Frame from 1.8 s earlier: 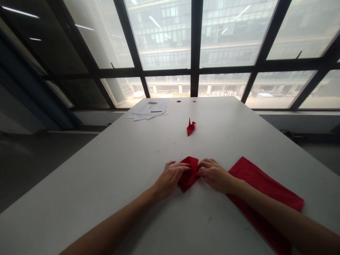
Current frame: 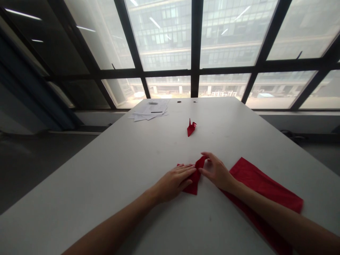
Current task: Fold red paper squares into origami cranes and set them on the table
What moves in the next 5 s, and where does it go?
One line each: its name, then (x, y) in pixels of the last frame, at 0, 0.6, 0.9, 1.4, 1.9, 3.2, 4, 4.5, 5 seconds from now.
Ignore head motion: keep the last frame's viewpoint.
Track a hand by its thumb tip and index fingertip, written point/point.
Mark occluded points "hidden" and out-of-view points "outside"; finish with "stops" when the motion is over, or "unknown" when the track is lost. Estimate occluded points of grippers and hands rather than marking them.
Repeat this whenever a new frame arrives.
partly folded red paper square: (193, 176) (193, 176) (193, 175) (192, 176) (193, 177) (187, 174) (184, 173) (187, 173) (188, 174)
left hand: (192, 182)/(199, 168) (194, 192)/(199, 168) (193, 188)/(199, 171) (193, 191)/(196, 168) (192, 194)/(197, 172) (187, 192)/(186, 167) (177, 166)/(183, 164) (182, 173)/(186, 174) (183, 174)/(188, 175)
right hand: (201, 169)/(199, 156) (205, 161)/(202, 161) (205, 164)/(201, 163) (206, 166)/(199, 168) (207, 162)/(202, 158) (197, 203)/(186, 175) (195, 189)/(187, 167) (195, 181)/(192, 162) (198, 178)/(190, 172)

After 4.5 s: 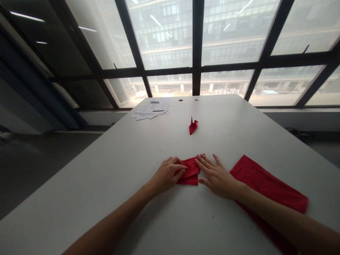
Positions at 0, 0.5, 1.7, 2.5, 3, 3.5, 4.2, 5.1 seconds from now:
left hand: (184, 171)/(188, 172) (186, 172)/(190, 173) (190, 183)/(192, 171) (186, 174)/(192, 169) (188, 175)/(192, 178) (187, 181)/(191, 180) (181, 162)/(184, 159) (191, 181)/(191, 161)
right hand: (198, 179)/(195, 160) (200, 176)/(192, 170) (201, 175)/(192, 166) (200, 170)/(195, 166) (199, 175)/(197, 178) (207, 165)/(198, 164) (201, 171)/(192, 162) (197, 178)/(190, 164)

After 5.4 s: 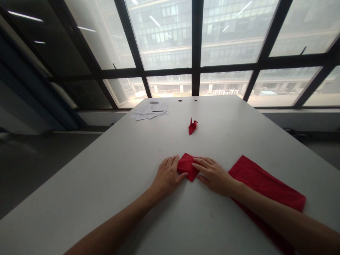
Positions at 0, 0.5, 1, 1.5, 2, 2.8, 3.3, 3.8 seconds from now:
left hand: (186, 173)/(181, 156) (181, 170)/(177, 162) (182, 165)/(181, 159) (188, 169)/(189, 162) (195, 183)/(203, 171) (191, 177)/(194, 177) (193, 179)/(194, 180) (189, 169)/(191, 156)
right hand: (198, 176)/(190, 165) (198, 177)/(191, 169) (198, 176)/(191, 169) (202, 170)/(199, 172) (205, 162)/(199, 156) (201, 171)/(198, 162) (205, 176)/(202, 178) (204, 167)/(199, 165)

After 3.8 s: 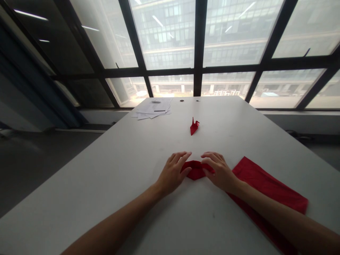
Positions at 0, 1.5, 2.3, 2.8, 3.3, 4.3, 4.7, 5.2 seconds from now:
left hand: (191, 169)/(193, 156) (193, 184)/(188, 163) (189, 178)/(193, 168) (189, 175)/(193, 168) (197, 193)/(197, 166) (195, 182)/(198, 166) (192, 177)/(193, 172) (189, 171)/(192, 172)
right hand: (206, 167)/(201, 165) (195, 185)/(201, 161) (204, 165)/(203, 154) (199, 179)/(192, 173) (198, 181)/(193, 162) (205, 163)/(199, 155) (198, 174)/(197, 174) (201, 166)/(197, 166)

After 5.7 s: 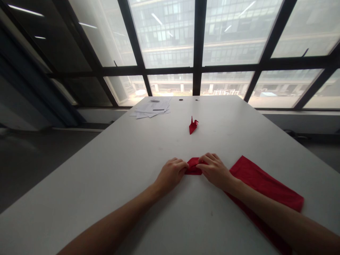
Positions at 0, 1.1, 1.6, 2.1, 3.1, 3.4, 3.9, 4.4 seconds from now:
partly folded red paper square: (193, 166) (192, 166) (192, 166) (192, 167) (192, 166) (195, 170) (201, 178) (201, 177)
left hand: (187, 168)/(190, 171) (184, 172)/(190, 161) (184, 172)/(190, 166) (191, 191)/(184, 166) (191, 184)/(182, 163) (195, 187)/(191, 169) (194, 188)/(197, 171) (194, 190)/(196, 169)
right hand: (201, 168)/(197, 169) (197, 181)/(192, 169) (197, 179)/(192, 169) (198, 177)/(192, 170) (196, 191)/(191, 166) (198, 179)/(195, 172) (203, 168)/(201, 166) (203, 171)/(203, 169)

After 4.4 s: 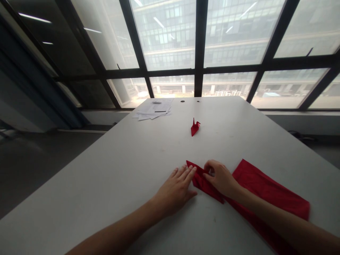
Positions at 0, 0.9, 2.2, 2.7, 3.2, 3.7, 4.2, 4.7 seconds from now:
partly folded red paper square: (203, 181) (203, 182) (196, 178) (195, 177) (192, 173) (196, 174) (195, 175) (192, 174)
left hand: (197, 194)/(199, 172) (197, 196)/(198, 173) (191, 187)/(191, 165) (190, 186)/(193, 166) (195, 193)/(189, 168) (199, 194)/(195, 169) (203, 197)/(195, 170) (186, 194)/(177, 169)
right hand: (206, 174)/(205, 173) (202, 174)/(197, 172) (200, 196)/(193, 170) (199, 189)/(192, 169) (195, 205)/(191, 173) (200, 179)/(197, 162) (196, 193)/(192, 169) (196, 200)/(193, 171)

